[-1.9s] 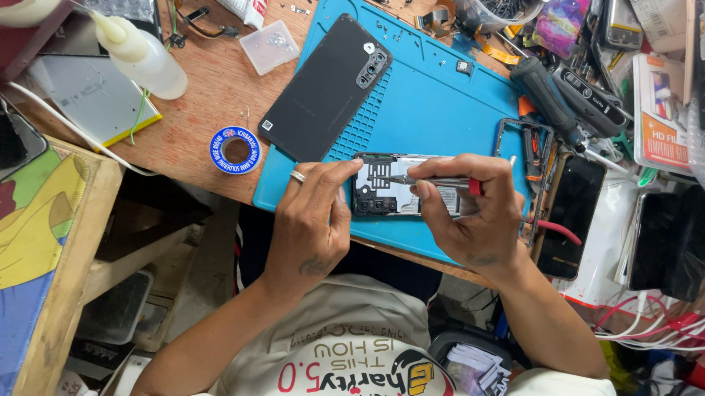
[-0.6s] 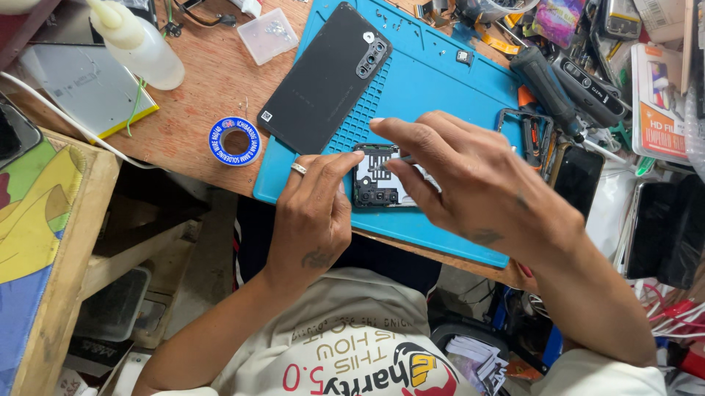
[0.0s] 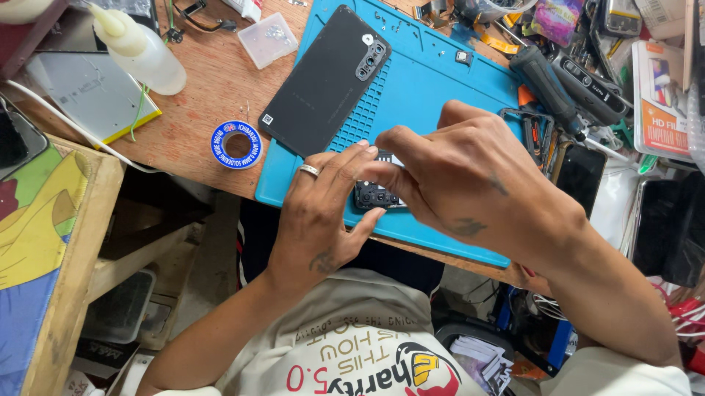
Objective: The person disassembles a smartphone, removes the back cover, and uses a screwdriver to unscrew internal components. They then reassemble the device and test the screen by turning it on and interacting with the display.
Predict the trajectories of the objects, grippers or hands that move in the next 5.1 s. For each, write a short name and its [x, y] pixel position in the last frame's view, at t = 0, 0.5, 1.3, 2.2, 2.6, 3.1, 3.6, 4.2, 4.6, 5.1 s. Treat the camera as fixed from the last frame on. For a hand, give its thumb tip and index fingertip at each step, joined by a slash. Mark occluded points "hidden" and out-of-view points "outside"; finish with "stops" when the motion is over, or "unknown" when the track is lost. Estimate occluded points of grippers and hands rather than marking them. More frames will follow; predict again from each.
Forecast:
precision screwdriver with red cap: hidden hidden [423, 159] [486, 56] [499, 130] [468, 172] [463, 172] [461, 174] [436, 181] [431, 171]
right hand: [376, 182]/[396, 161] [383, 178]/[389, 151] [400, 170]/[425, 138] [475, 52]/[502, 48] [487, 129]/[530, 120] [458, 173]/[494, 160] [452, 173]/[487, 160] [452, 176]/[486, 162] [416, 197]/[431, 151] [423, 167]/[424, 138]

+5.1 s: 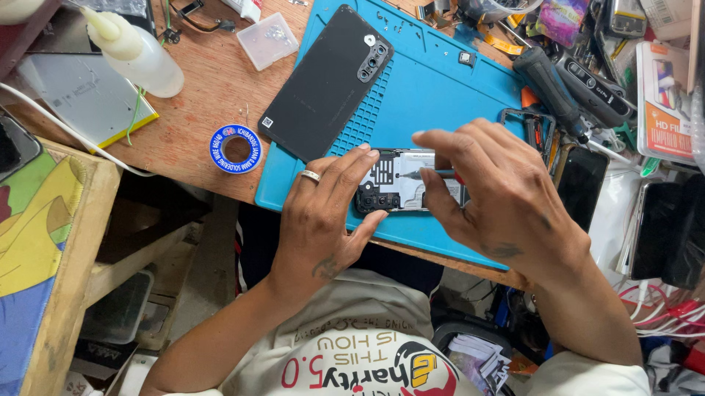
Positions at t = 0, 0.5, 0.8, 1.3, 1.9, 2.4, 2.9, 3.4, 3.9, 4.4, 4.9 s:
precision screwdriver with red cap: [433, 175] [443, 182] [450, 187] [438, 186] [498, 72] [519, 93] [462, 210] [452, 210] [445, 210] [422, 205] [438, 204]
right hand: [424, 171]/[425, 142] [415, 179]/[428, 154] [421, 177]/[429, 155] [414, 191]/[434, 174] [489, 73]/[511, 75] [511, 86]/[539, 91] [453, 216]/[480, 209] [442, 218]/[465, 212] [437, 219]/[453, 211] [411, 203]/[421, 188] [425, 208]/[436, 176]

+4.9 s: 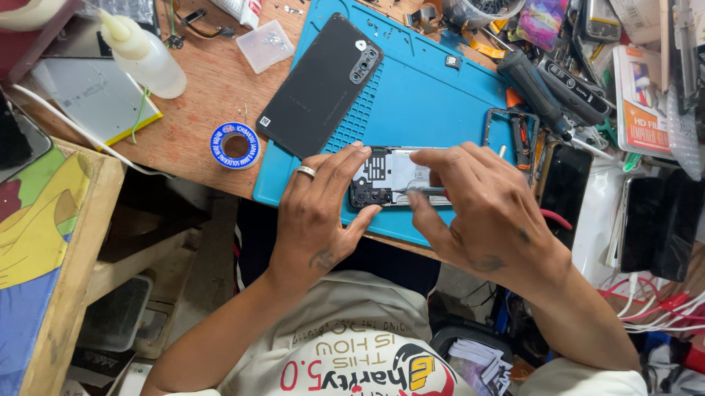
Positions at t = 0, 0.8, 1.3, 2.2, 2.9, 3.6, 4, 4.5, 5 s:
precision screwdriver with red cap: [428, 191] [419, 200] [496, 67] [468, 57] [454, 186] [415, 204] [408, 198] [397, 201] hidden
left hand: [376, 213]/[364, 150] [375, 211]/[364, 149] [376, 212]/[366, 149] [376, 212]/[364, 148] [374, 213]/[364, 150] [375, 214]/[364, 149] [377, 213]/[366, 149] [375, 215]/[364, 150] [375, 204]/[368, 170]
right hand: [417, 196]/[426, 165] [403, 205]/[416, 191] [484, 65]/[503, 66] [460, 60]/[481, 63] [446, 193]/[462, 183] [415, 217]/[423, 205] [389, 209]/[402, 184] [381, 211]/[386, 173] [360, 205]/[370, 172]

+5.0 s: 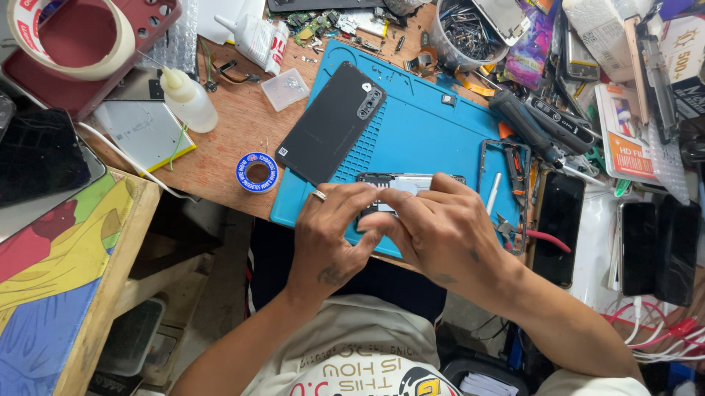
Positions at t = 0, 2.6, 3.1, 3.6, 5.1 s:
precision screwdriver with red cap: hidden [342, 199] [340, 194] [343, 200] [361, 211]
left hand: [382, 224]/[376, 193] [366, 201]/[360, 183] [362, 214]/[358, 196] [365, 221]/[359, 202] [373, 226]/[368, 210]
right hand: [369, 223]/[377, 194] outside [458, 130]/[469, 102] [451, 137]/[460, 110] outside

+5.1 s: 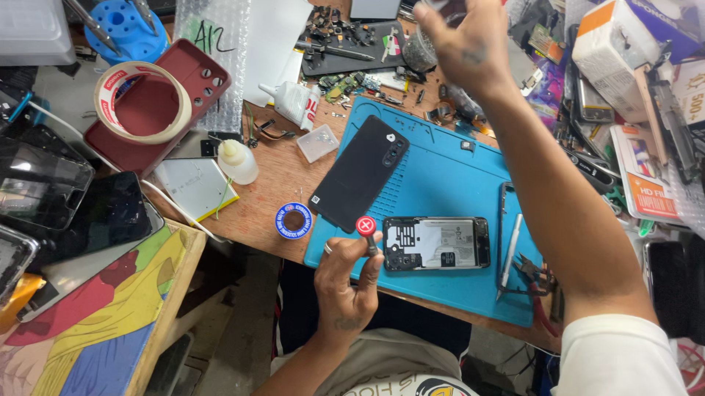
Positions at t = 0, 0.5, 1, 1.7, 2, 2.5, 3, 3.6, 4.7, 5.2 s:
precision screwdriver with red cap: [370, 239] [366, 239] [335, 242] [362, 186] [363, 198] [355, 208] [356, 219] [358, 222] stops
working smartphone in a clear case: [374, 8] [374, 8] [385, 30] [430, 169] [431, 170] [429, 182] [434, 198] [436, 203] stops
left hand: [382, 252]/[377, 238] [379, 246]/[377, 240] [353, 246]/[358, 238] [394, 194]/[405, 171] [395, 204]/[401, 180] [386, 212]/[394, 188] [388, 222]/[394, 197] [390, 223]/[398, 201] [388, 227]/[395, 203] [384, 227]/[390, 204]

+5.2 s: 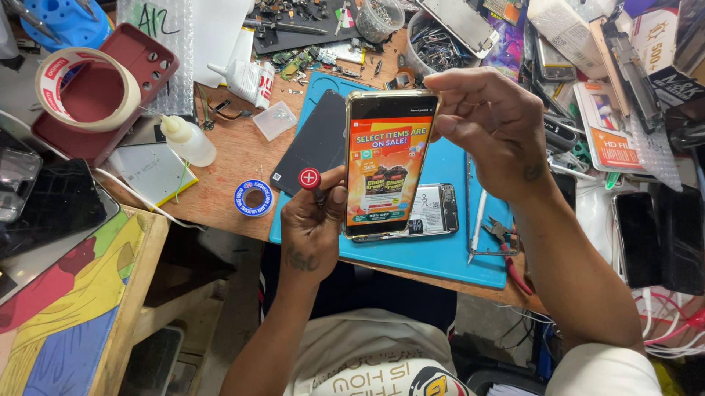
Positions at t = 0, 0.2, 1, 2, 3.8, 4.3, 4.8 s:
precision screwdriver with red cap: [316, 191] [316, 191] [318, 190] [313, 187] [302, 232] [300, 235] [329, 205]
left hand: [343, 190]/[350, 169] [344, 191]/[351, 170] [346, 191]/[354, 171] [340, 184]/[348, 166] [325, 216]/[332, 191] [324, 218]/[332, 193] [309, 208]/[353, 184]
right hand: [440, 120]/[434, 87] [443, 116]/[434, 87] [452, 106]/[435, 87] [437, 86]/[410, 98] unknown

